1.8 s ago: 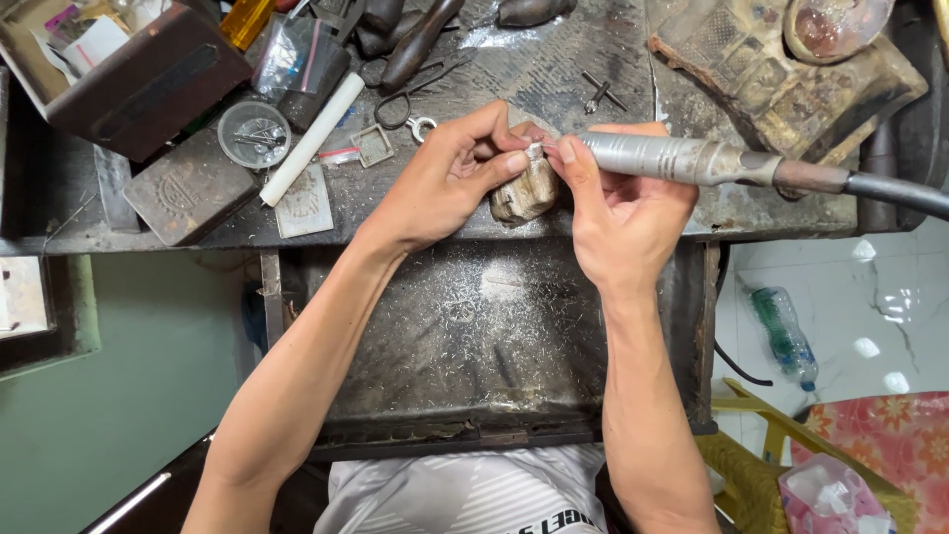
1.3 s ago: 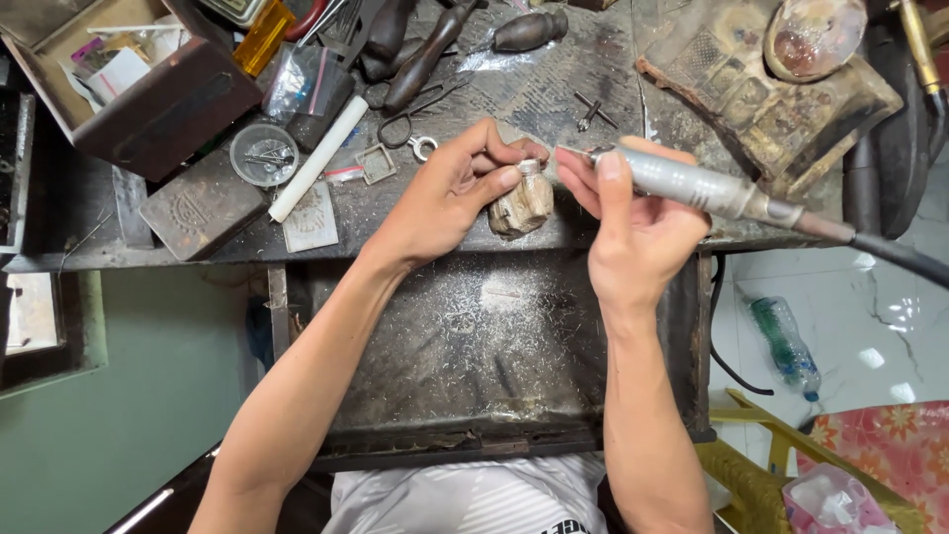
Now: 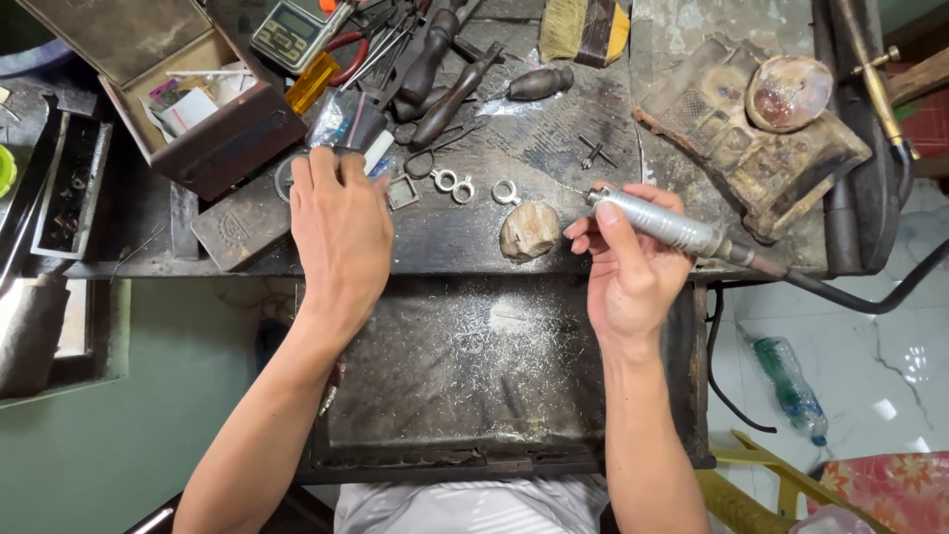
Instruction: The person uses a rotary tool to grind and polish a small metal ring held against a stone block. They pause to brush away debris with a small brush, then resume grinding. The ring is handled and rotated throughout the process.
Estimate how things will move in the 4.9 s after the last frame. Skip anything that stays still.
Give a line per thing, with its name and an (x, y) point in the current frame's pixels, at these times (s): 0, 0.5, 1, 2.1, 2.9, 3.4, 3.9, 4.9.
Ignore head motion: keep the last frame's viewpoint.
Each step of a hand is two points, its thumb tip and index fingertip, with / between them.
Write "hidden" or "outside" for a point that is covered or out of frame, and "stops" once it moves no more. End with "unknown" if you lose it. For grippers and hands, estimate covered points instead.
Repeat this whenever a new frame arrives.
silver rotary tool handpiece: (670, 227) (640, 230) (621, 236) (666, 221) (659, 212) (656, 205) (656, 206) (655, 217)
small silver ring: (506, 191) (506, 191) (506, 191) (543, 198) stops
white wax stick: (372, 156) (390, 157) (462, 195) (359, 181) stops
left hand: (380, 185)/(357, 173) (381, 182)/(376, 159) (474, 214)/(469, 200) (536, 202)/(538, 197) (539, 199)/(535, 204) stops
right hand: (605, 206)/(628, 187) (576, 212)/(594, 193) (550, 223)/(566, 205) (603, 202)/(610, 195) (583, 198)/(604, 189) (579, 196)/(593, 187) (575, 196)/(590, 188) (582, 197)/(597, 192)

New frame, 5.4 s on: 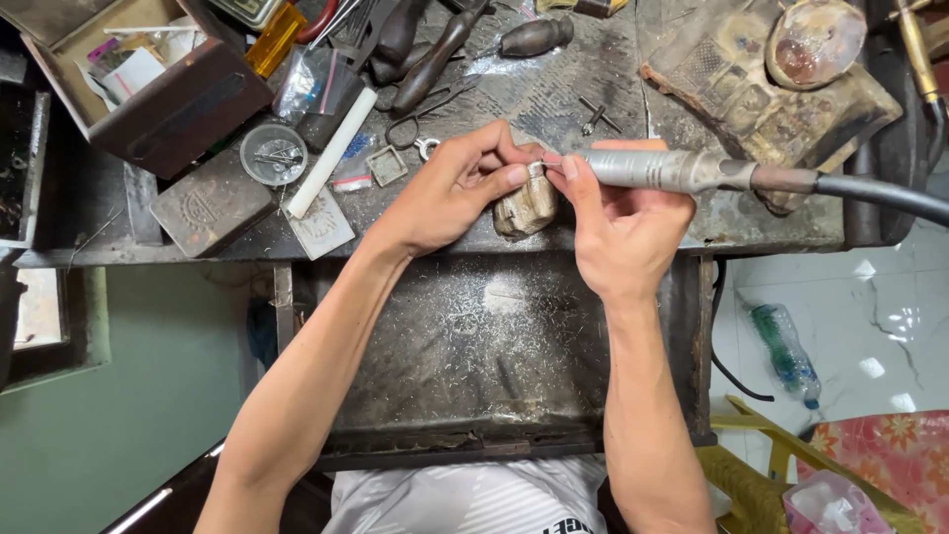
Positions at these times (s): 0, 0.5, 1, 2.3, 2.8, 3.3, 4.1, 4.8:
silver rotary tool handpiece: (660, 171) (660, 172) (668, 180) (668, 176) (661, 179) (662, 175) (663, 175) (698, 198)
small silver ring: (535, 169) (535, 169) (535, 168) (533, 169) (531, 169) (533, 170) (532, 170) (502, 152)
left hand: (533, 171)/(531, 174) (529, 171)/(530, 175) (525, 170)/(527, 174) (525, 170)/(527, 174) (525, 170)/(529, 175) (526, 172)/(527, 177) (527, 173)/(529, 175) (510, 170)/(497, 146)
right hand: (572, 157)/(589, 151) (573, 157)/(587, 152) (585, 159)/(595, 153) (578, 157)/(590, 155) (576, 163)/(588, 165) (576, 158)/(589, 157) (576, 156)/(588, 158) (618, 169)/(628, 156)

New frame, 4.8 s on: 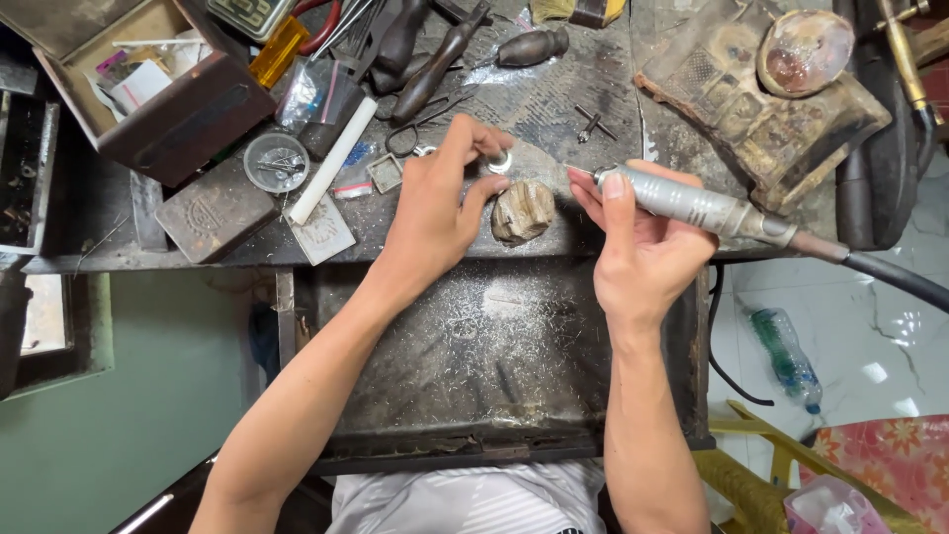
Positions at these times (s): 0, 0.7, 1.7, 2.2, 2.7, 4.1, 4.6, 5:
silver rotary tool handpiece: (691, 205) (672, 207) (619, 224) (664, 200) (661, 195) (661, 173) (660, 176) (667, 181)
small silver ring: (500, 160) (483, 169) (488, 170) (491, 171) (534, 179) stops
white wax stick: (334, 160) (353, 131) (465, 188) (360, 160) stops
left hand: (507, 178)/(495, 154) (355, 156)/(337, 144) (475, 208)/(471, 191) (483, 173)/(503, 137) (526, 187)/(530, 177) (521, 184)/(518, 187) stops
right hand: (613, 176)/(623, 164) (595, 184)/(627, 162) (534, 205)/(569, 186) (608, 181)/(645, 164) (597, 175)/(608, 162) (571, 164)/(586, 159) (566, 165)/(584, 163) (582, 164)/(593, 165)

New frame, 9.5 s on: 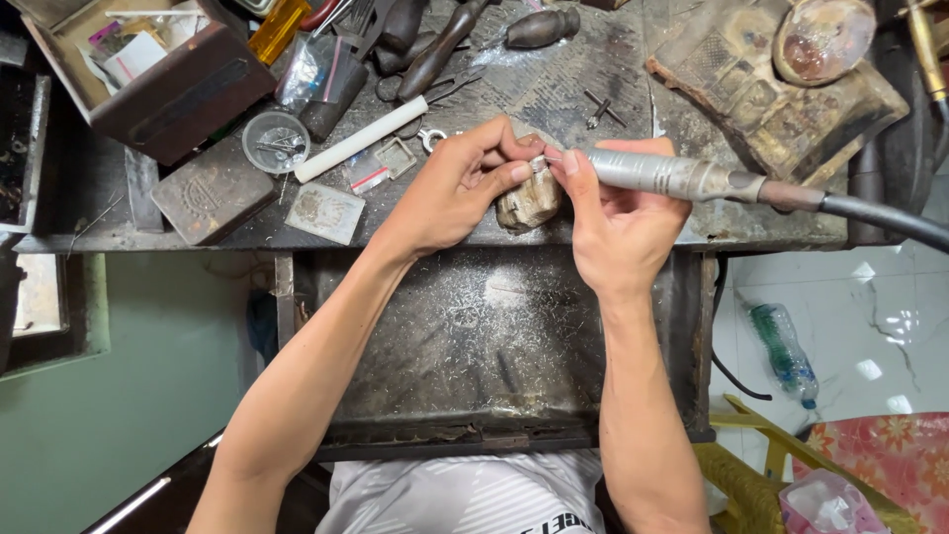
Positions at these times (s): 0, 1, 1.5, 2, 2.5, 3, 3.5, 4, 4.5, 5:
silver rotary tool handpiece: (667, 175) (670, 177) (662, 172) (670, 172) (712, 179) (718, 142) (649, 144) stops
small silver ring: (538, 163) (538, 164) (537, 165) (538, 165) (532, 160) (530, 161) (527, 157) (528, 159) (513, 146) (511, 152)
yellow-handled bristle brush: (596, 3) (596, 3) (596, 3) (596, 3) (596, 3) (596, 3) (596, 3) outside outside outside
left hand: (532, 168)/(529, 167) (533, 169)/(528, 166) (533, 171)/(529, 171) (531, 171)/(530, 169) (525, 170)/(531, 152) (524, 175)/(527, 144) (512, 152)/(520, 155) (517, 150)/(526, 153) (525, 164)/(525, 122) (524, 164)/(509, 107)
right hand: (573, 150)/(595, 148) (582, 150)/(599, 149) (569, 148)/(591, 146) (568, 149)/(590, 149) (637, 140)/(650, 131) (677, 131)/(652, 131) (644, 80)/(671, 38) outside outside outside

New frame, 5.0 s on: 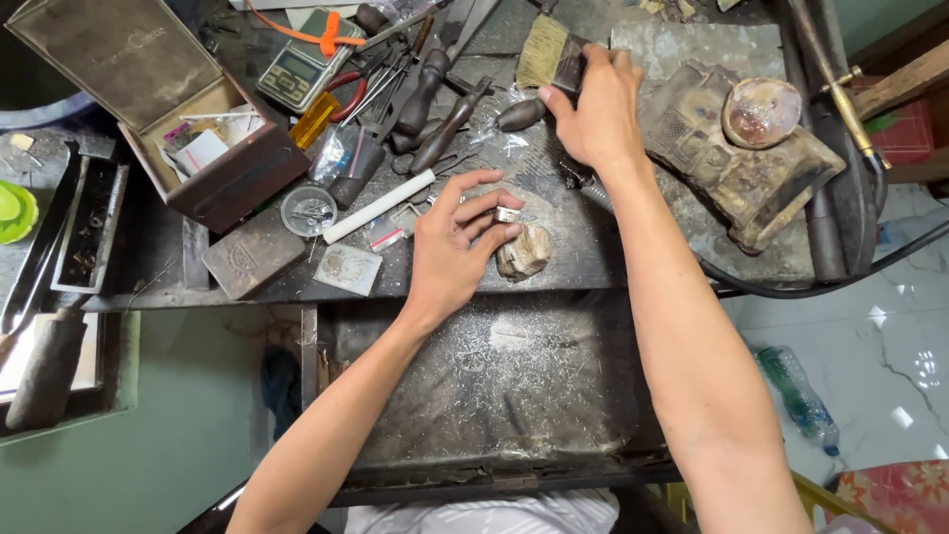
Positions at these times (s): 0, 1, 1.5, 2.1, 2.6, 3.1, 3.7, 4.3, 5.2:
small silver ring: (507, 215) (491, 204) (484, 198) (488, 218) (492, 225) (487, 231) (429, 220) (436, 217) (406, 236)
yellow-handled bristle brush: (560, 59) (571, 178) (588, 177) (579, 213) (599, 269) (599, 282) (498, 190) (478, 181) (433, 278)
left hand: (519, 225)/(504, 179) (518, 222)/(513, 172) (495, 191)/(491, 205) (504, 220)/(495, 211) (509, 230)/(508, 214) (501, 237)/(497, 223) (442, 218)/(435, 211) (450, 222)/(440, 207) (416, 237)/(408, 226)
right hand: (547, 90)/(588, 48) (582, 193)/(598, 139) (594, 183)/(615, 146) (611, 222)/(579, 228) (641, 283)/(600, 280) (609, 317)/(584, 300) (507, 205)/(496, 186) (495, 193)/(498, 180) (469, 280)/(469, 275)

